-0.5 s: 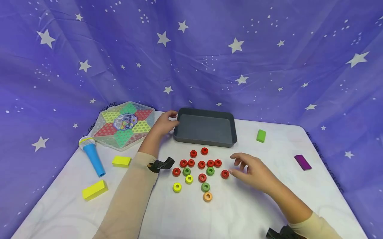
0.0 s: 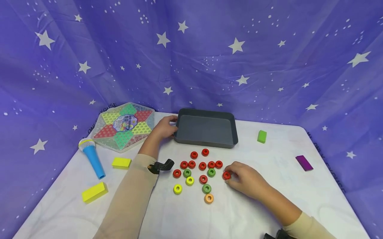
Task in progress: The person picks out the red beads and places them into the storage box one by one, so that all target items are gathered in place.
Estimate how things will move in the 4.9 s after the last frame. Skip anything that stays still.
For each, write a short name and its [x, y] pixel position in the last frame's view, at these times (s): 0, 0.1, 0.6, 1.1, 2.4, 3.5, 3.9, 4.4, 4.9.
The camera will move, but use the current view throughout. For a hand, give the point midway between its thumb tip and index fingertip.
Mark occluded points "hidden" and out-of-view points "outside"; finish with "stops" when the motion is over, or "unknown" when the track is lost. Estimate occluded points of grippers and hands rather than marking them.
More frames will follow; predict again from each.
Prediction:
red bead: [227, 175] [230, 172] [245, 129] [226, 119] [219, 123] stops
red bead: [219, 164] [219, 164] [219, 164] [219, 164] [220, 164] [234, 125] [219, 116] [209, 120] [210, 122]
right hand: [228, 178] [231, 175] [247, 132] [229, 121] [220, 166] [235, 129] [221, 117] [212, 123] [212, 119]

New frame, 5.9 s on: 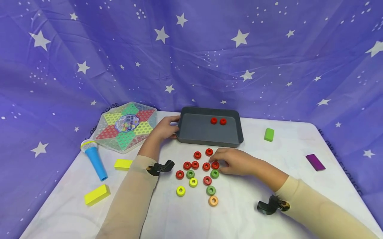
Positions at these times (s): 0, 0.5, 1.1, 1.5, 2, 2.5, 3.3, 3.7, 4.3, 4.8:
red bead: [215, 165] [229, 146] [221, 114] [208, 116] [204, 119] stops
red bead: [209, 152] [209, 152] [209, 152] [209, 152] [209, 152] [209, 152] [209, 152] [208, 152] [220, 131] [209, 111]
right hand: [216, 168] [230, 149] [223, 117] [209, 118] [205, 122] [211, 114] [214, 156] [210, 156] [220, 135] [210, 115]

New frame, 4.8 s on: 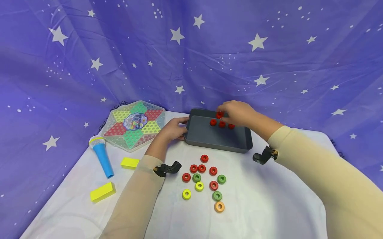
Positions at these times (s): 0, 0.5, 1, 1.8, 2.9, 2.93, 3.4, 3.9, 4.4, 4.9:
red bead: [220, 114] [205, 118] [205, 121] stops
red bead: [213, 171] [213, 171] [213, 171] [213, 171] [235, 138] [234, 136] [223, 113] [205, 115] [198, 119] [198, 121]
right hand: [221, 118] [207, 121] [206, 123] [215, 167] [234, 142] [234, 139] [223, 116] [205, 117] [197, 122] [200, 116]

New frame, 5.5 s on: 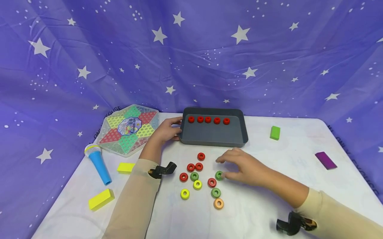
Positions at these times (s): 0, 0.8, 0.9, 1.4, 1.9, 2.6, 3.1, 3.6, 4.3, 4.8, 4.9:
red bead: [212, 183] [212, 180] [215, 174] [223, 136] [204, 117] [188, 121] [189, 126] stops
right hand: [221, 170] [214, 184] [217, 177] [224, 139] [204, 119] [188, 124] [191, 127] [202, 114] [207, 159] [201, 161] [203, 159]

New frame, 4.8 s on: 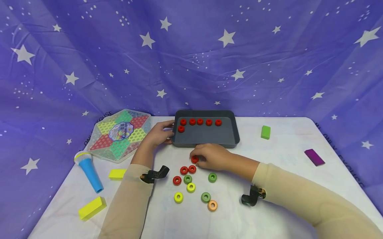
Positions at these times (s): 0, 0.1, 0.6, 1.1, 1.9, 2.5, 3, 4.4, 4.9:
red bead: [194, 159] [196, 158] [212, 133] [199, 121] [191, 128] stops
red bead: [192, 169] [192, 169] [192, 169] [192, 169] [192, 169] [192, 169] [192, 169] [206, 157] [211, 133]
right hand: [194, 163] [195, 161] [212, 136] [199, 124] [189, 130] [189, 128] [195, 138] [207, 161] [212, 135]

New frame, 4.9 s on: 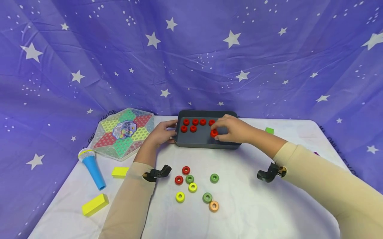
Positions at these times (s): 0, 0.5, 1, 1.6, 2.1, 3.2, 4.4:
red bead: [214, 133] [208, 122] [202, 125] [203, 128] hidden [203, 129] [203, 129]
red bead: [186, 170] [186, 170] [186, 170] [186, 170] [186, 170] [202, 162] [214, 128]
right hand: [215, 136] [208, 123] [203, 126] [204, 129] [196, 141] [201, 166] [215, 130]

